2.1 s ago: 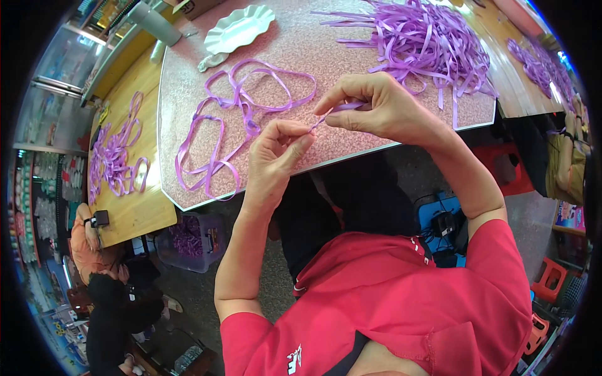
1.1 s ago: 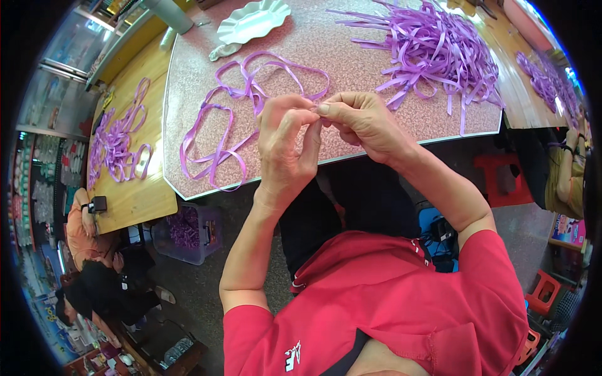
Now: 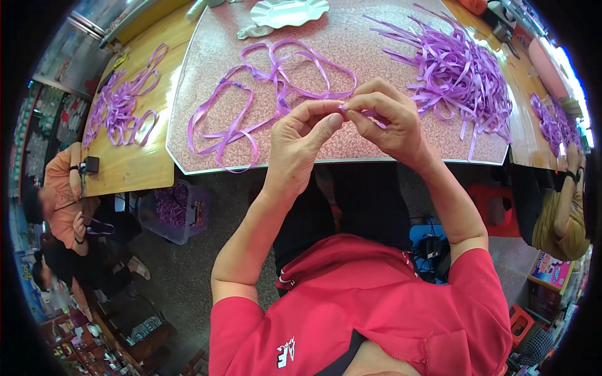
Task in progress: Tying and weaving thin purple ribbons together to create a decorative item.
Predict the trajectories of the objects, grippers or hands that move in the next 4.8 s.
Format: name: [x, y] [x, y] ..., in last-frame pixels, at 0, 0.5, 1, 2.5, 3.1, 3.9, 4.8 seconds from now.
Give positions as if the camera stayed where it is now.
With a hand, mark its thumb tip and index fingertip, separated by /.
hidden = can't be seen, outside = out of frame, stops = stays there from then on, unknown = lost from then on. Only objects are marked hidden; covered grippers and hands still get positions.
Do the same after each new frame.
purple ribbon with small clasp: [343, 109] [343, 105] [344, 99] [348, 116] [348, 116] [360, 119] [361, 130]
left hand: [340, 118]/[341, 104] [340, 111]/[342, 104] [337, 106]/[336, 98] [344, 119]/[338, 116] [343, 118]/[341, 114] [354, 125]/[349, 118] [351, 133]/[353, 125]
right hand: [353, 118]/[348, 107] [351, 111]/[354, 105] [349, 99]/[346, 100] [354, 110]/[351, 118] [356, 123]/[352, 117] [366, 123]/[360, 117] [366, 130]/[368, 134]

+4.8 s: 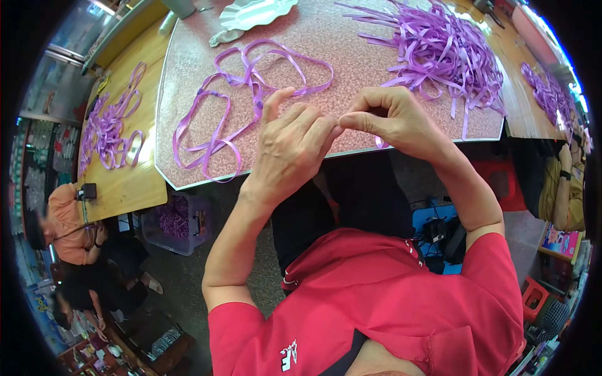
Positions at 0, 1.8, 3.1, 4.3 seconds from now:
purple ribbon with small clasp: [340, 123] [326, 142] [307, 80] [333, 94]
left hand: [331, 127]/[332, 118] [235, 127]/[221, 105] [147, 150]/[152, 154] [351, 99]/[388, 95]
right hand: [345, 122]/[349, 125] [405, 120]/[402, 108] [462, 72]/[461, 75] [372, 115]/[370, 99]

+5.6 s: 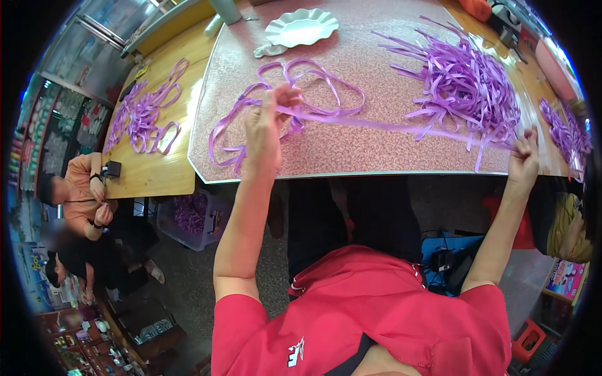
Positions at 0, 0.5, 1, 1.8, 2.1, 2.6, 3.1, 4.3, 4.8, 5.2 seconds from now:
purple ribbon with small clasp: [390, 127] [364, 128] [364, 127] [363, 132] [365, 134] [367, 139] [366, 133] [364, 148] [364, 138] [364, 142]
left hand: [268, 90]/[290, 85] [369, 139]/[365, 137] [360, 134]/[362, 120] [360, 140]/[363, 129] [362, 142]/[365, 132] [365, 144]/[364, 136] [365, 138]/[362, 129] [360, 146]/[359, 152] [357, 127]/[360, 146] [352, 133]/[355, 157]
right hand: [530, 135]/[529, 123] [361, 139]/[355, 123] [368, 127]/[360, 113] [375, 137]/[370, 125] [376, 138]/[370, 128] [378, 143]/[372, 134] [375, 136]/[370, 126] [371, 153]/[370, 140] stops

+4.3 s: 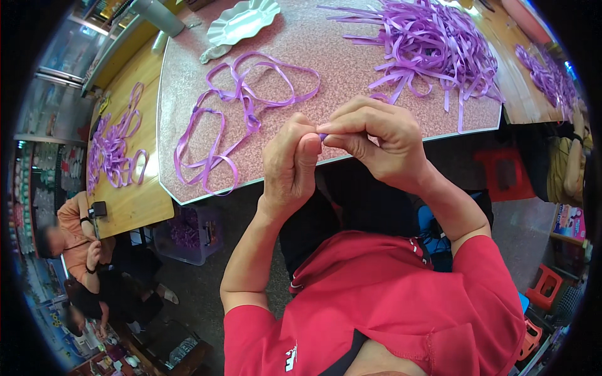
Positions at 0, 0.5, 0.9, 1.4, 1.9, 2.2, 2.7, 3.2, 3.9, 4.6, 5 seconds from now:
purple ribbon with small clasp: [323, 136] [323, 125] [322, 130] [328, 141] [337, 132] [324, 129] [329, 133] [332, 137] [338, 147] [336, 136] [338, 136]
left hand: [318, 136]/[321, 140] [312, 115]/[322, 134] [305, 123]/[318, 146] [316, 124]/[324, 151] [329, 120]/[328, 139] [306, 121]/[331, 134] [321, 144]/[326, 134] [327, 145]/[329, 136] [334, 152]/[342, 138] [331, 147]/[332, 138] [331, 147]/[332, 137]
right hand: [332, 140]/[326, 127] [328, 133]/[324, 119] [330, 136]/[325, 124] [341, 141]/[335, 134] [342, 134]/[343, 127] [336, 139]/[336, 125] [341, 147]/[336, 130] [343, 143]/[339, 129] [346, 155]/[341, 141] [347, 142]/[345, 128] [349, 140]/[348, 129]

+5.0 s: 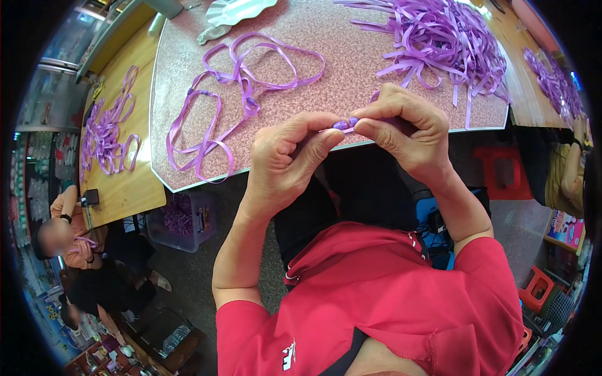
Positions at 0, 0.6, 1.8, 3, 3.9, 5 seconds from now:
purple ribbon with small clasp: [345, 124] [347, 128] [340, 120] [340, 122] [342, 127] [326, 107]
left hand: [337, 135]/[338, 125] [342, 139]/[344, 121] [334, 127]/[337, 124] [332, 127]/[335, 119] [338, 129]/[345, 124] [315, 101]/[327, 118]
right hand: [357, 129]/[357, 117] [358, 132]/[354, 120] [346, 125]/[339, 109] [347, 132]/[347, 117] [351, 134]/[348, 118] [335, 111]/[328, 98]

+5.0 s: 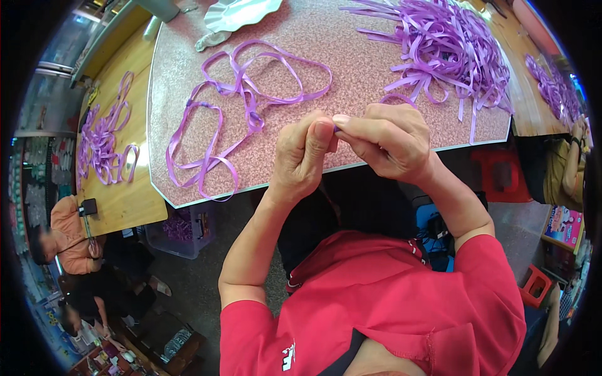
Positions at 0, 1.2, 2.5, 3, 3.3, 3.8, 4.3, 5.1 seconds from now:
purple ribbon with small clasp: [337, 129] [338, 111] hidden hidden hidden hidden hidden hidden
purple ribbon strip: hidden hidden [436, 35] [446, 68] [440, 71] [408, 88] [325, 105] [330, 114]
left hand: [326, 123]/[336, 138] [329, 115]/[331, 114] [345, 116]/[346, 93] [433, 84]/[430, 82] [434, 90]/[438, 103] [394, 104]/[383, 124] [308, 104]/[320, 126] [320, 122]/[317, 113]
right hand: [345, 133]/[341, 122] [343, 119]/[337, 101] [440, 40]/[440, 39] [458, 27]/[446, 28] [447, 33]/[437, 37] [444, 48]/[434, 27] [341, 119]/[329, 99] [347, 118]/[346, 111]

